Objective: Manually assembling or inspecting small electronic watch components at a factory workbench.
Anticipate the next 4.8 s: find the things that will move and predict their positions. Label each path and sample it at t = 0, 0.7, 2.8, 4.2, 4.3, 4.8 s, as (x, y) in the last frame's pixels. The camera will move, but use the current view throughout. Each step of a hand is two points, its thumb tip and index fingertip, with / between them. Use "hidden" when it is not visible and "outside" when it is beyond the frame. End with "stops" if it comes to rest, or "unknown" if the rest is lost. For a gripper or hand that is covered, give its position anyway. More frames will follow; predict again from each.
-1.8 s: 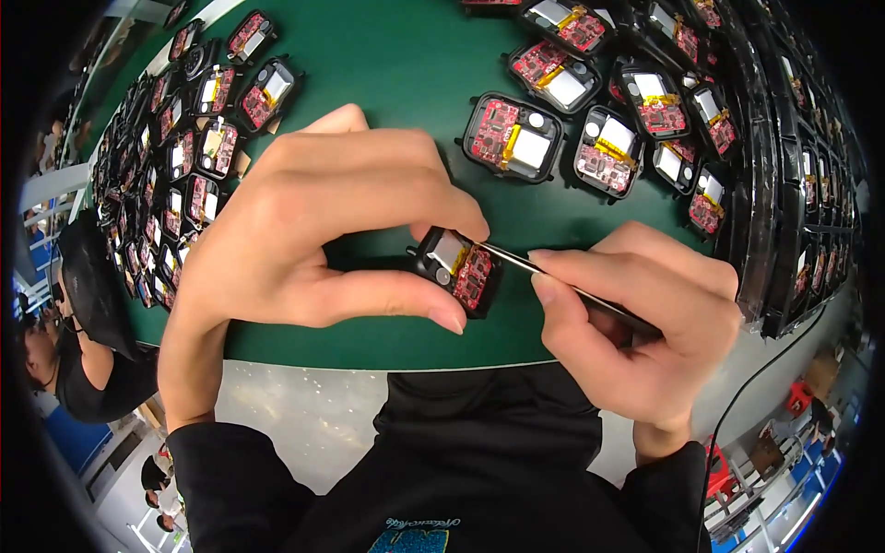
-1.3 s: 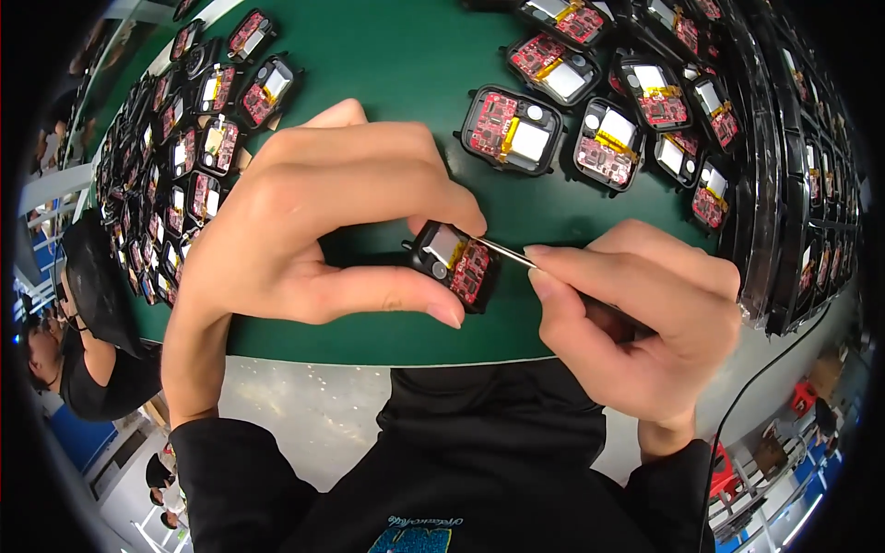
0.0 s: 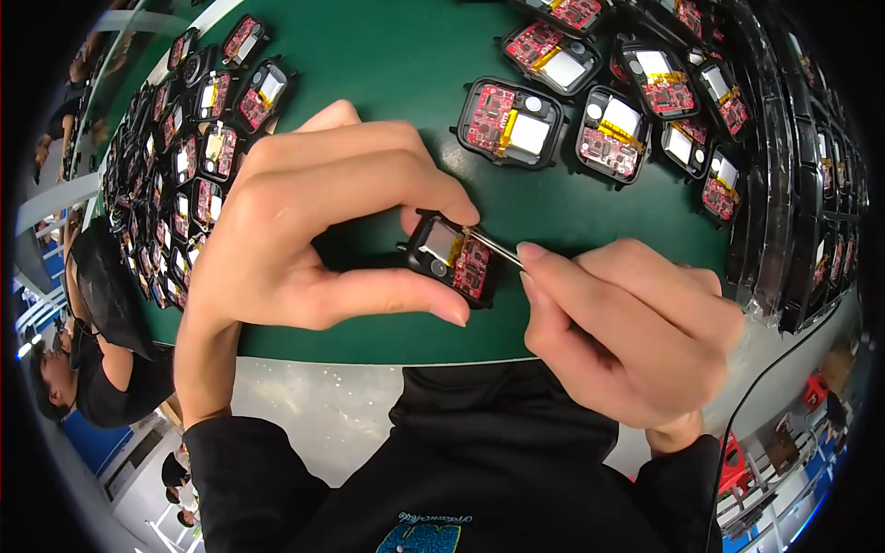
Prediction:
metal tweezers: (545, 278) (603, 262) (596, 237) (550, 286) (548, 285) (533, 285)
black watch case with red circuit board: hidden hidden (304, 294) (446, 295) stops
left hand: (441, 343)/(440, 210) (457, 290)/(472, 217) (418, 276)/(365, 153) (455, 346)/(427, 232) (456, 347)/(420, 229) (447, 354)/(420, 234)
right hand: (556, 272)/(536, 253) (579, 254)/(585, 218) (577, 236)/(585, 201) (547, 279)/(528, 265) (554, 279)/(536, 257) (545, 275)/(518, 259)

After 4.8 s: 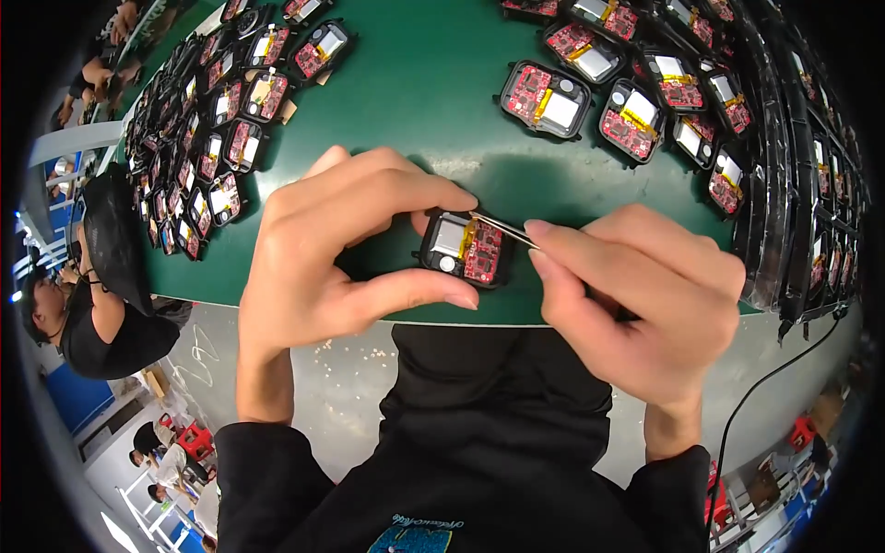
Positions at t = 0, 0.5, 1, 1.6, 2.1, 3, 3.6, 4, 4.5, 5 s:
metal tweezers: (550, 256) (572, 268) (569, 271) (569, 261) (620, 249) (619, 240) (624, 235) (624, 229) (607, 235) (581, 245)
black watch case with red circuit board: (465, 249) (460, 261) (457, 261) (421, 249) (424, 145) (166, 36) stops
black watch case with red circuit board: (237, 4) (237, 4) (237, 4) (237, 4) (237, 4) (232, 11) outside (474, 155) (477, 207) (473, 227)
left hand: (458, 323)/(448, 199) (440, 341)/(448, 213) (454, 339)/(447, 226) (442, 311)/(435, 202) (444, 193)/(428, 96) outside outside (484, 180)/(503, 89) (462, 253)/(468, 160) (467, 289)/(469, 179)
right hand: (561, 251)/(541, 225) (569, 264)/(549, 242) (564, 262)/(543, 249) (553, 255)/(550, 232) (593, 250)/(597, 217) (596, 235)/(598, 206) (602, 228)/(603, 199) (604, 226)/(611, 196) (598, 239)/(600, 206) (577, 243)/(569, 224)

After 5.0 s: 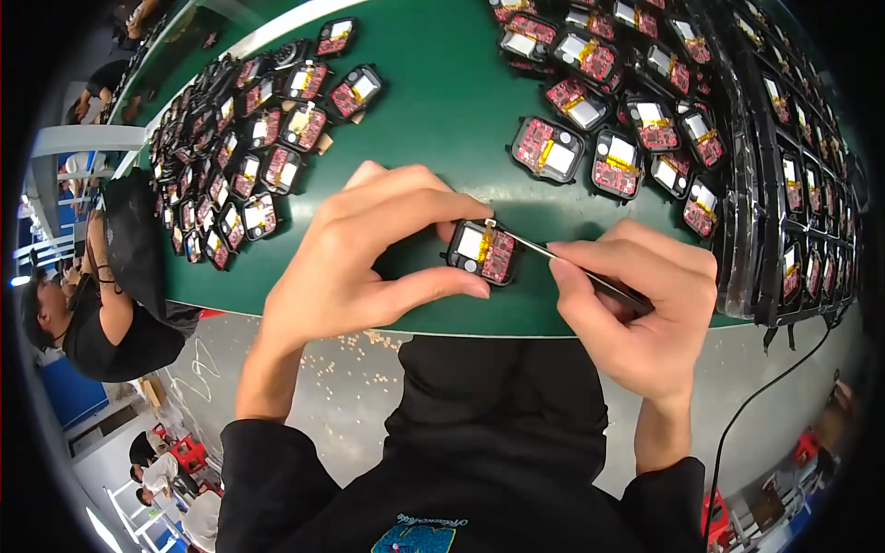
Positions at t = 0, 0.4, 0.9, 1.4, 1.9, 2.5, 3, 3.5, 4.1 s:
metal tweezers: (573, 267) (567, 265) (550, 261) (566, 271) (567, 275) (559, 280) (585, 269) (601, 253) (593, 249)
black watch case with red circuit board: (483, 252) (486, 249) (483, 246) (476, 262) (474, 266) (473, 268) (481, 266) (604, 6) outside
left hand: (475, 306)/(480, 212) (472, 308)/(471, 211) (472, 306)/(468, 208) (460, 334)/(464, 219) (461, 334)/(465, 226) (464, 328)/(462, 234) (463, 295)/(471, 229) (554, 68)/(547, 8) outside
right hand: (569, 266)/(562, 249) (558, 261)/(549, 244) (554, 266)/(541, 235) (561, 269)/(548, 246) (559, 272)/(543, 258) (555, 278)/(540, 262) (566, 266)/(571, 244) (579, 251)/(580, 225) (576, 249)/(576, 222)

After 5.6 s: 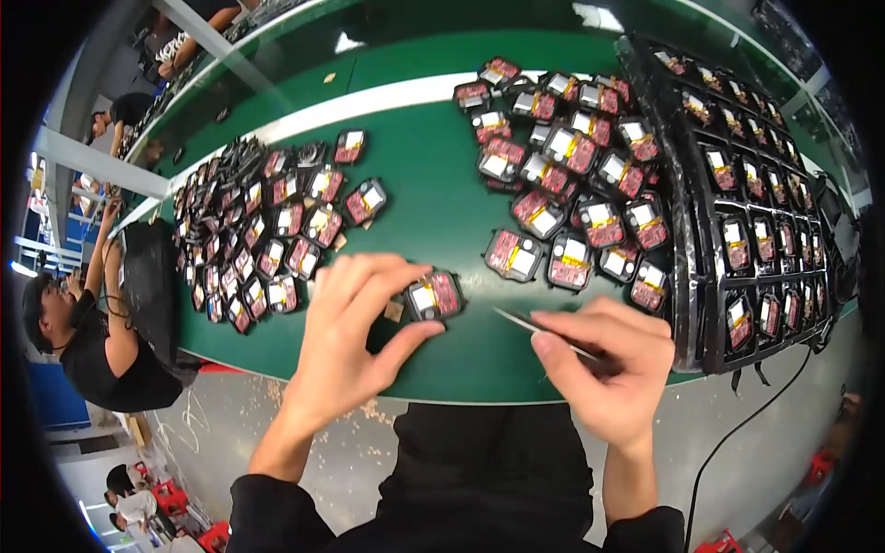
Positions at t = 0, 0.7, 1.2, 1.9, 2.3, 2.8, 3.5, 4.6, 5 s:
metal tweezers: (556, 339) (536, 349) (529, 347) (540, 357) (536, 358) (538, 358) (534, 359) (526, 354) (535, 361)
black watch case with red circuit board: (433, 297) (472, 345) (471, 339) (464, 356) stops
left hand: (426, 334)/(424, 276) (464, 390)/(464, 310) (462, 383)/(453, 310) (454, 399)/(450, 321) (457, 391)/(450, 325) (458, 393)/(447, 326) (447, 393)/(446, 324) (450, 386)/(441, 312) (453, 394)/(445, 316)
right hand: (542, 339)/(544, 317) (526, 350)/(524, 340) (528, 347)/(518, 325) (534, 353)/(519, 341) stops

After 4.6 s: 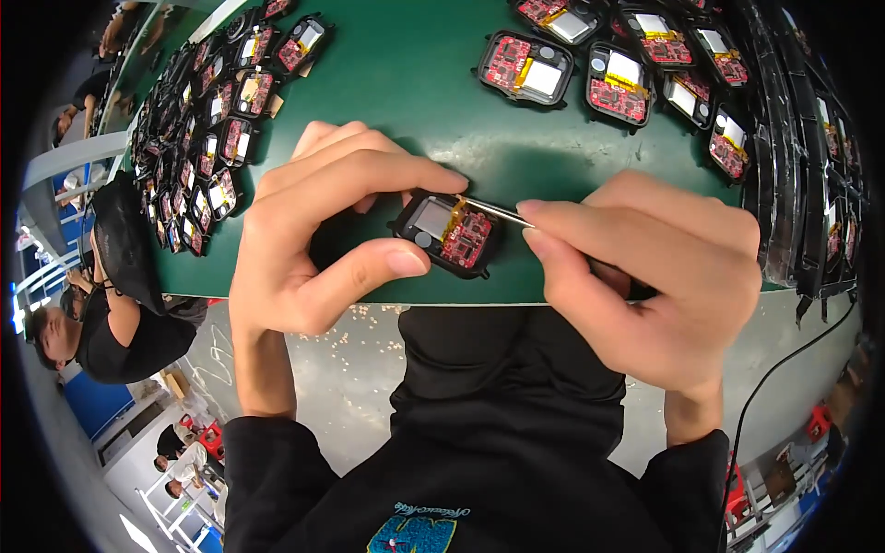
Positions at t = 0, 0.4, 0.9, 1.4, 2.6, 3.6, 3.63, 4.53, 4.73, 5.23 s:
metal tweezers: (556, 236) (570, 248) (565, 252) (559, 250) (607, 210) (589, 210) (589, 208) (588, 194) (590, 199) (580, 225)
black watch case with red circuit board: (451, 234) (452, 242) (451, 248) (454, 248) (401, 49) outside outside outside stops
black watch case with red circuit board: hidden hidden hidden hidden hidden hidden hidden (393, 136) (404, 135) (464, 216)
left hand: (440, 292)/(423, 180) (443, 305)/(430, 185) (441, 304)/(434, 201) (437, 297)/(430, 205) (415, 94)/(397, 15) outside outside (388, 209)/(358, 103) (395, 196)/(371, 90) (447, 270)/(455, 170)
right hand: (563, 231)/(540, 211) (566, 236)/(545, 220) (558, 241)/(538, 229) (559, 245)/(538, 230) (581, 198)/(578, 166) (567, 204)/(564, 169) (565, 205)/(562, 169) (574, 198)/(571, 166) (582, 200)/(578, 165) (575, 222)/(565, 198)

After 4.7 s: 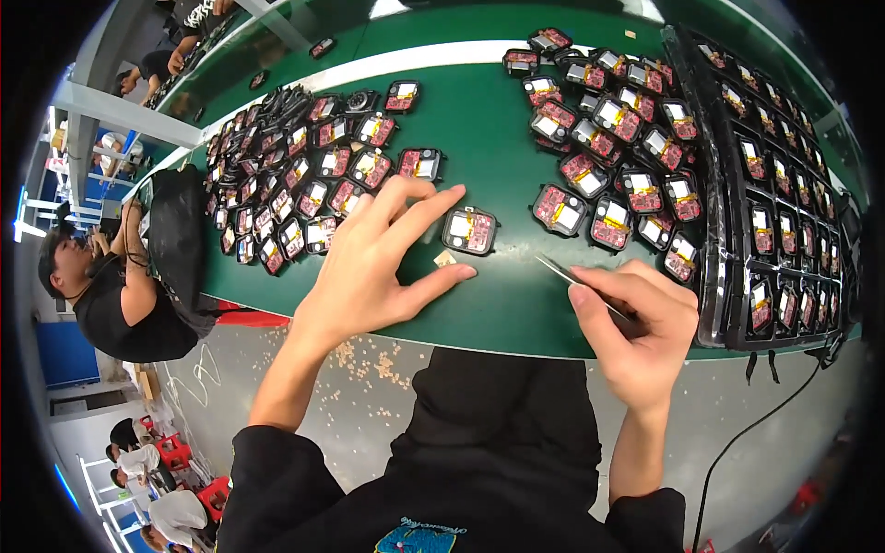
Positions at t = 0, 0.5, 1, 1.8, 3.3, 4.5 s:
metal tweezers: (584, 289) (576, 305) (565, 302) (551, 301) hidden (570, 314)
black watch case with red circuit board: (470, 231) (502, 293) (500, 294) (496, 292) (488, 312) (489, 309)
left hand: (453, 272)/(456, 195) (482, 329)/(502, 262) (485, 339)/(497, 261) (482, 334)/(487, 259) (473, 354)/(479, 282) (469, 342)/(487, 284)
right hand: (578, 290)/(579, 268) (572, 303)/(568, 287) (559, 300)/(553, 287) (551, 300)/(541, 282) unknown

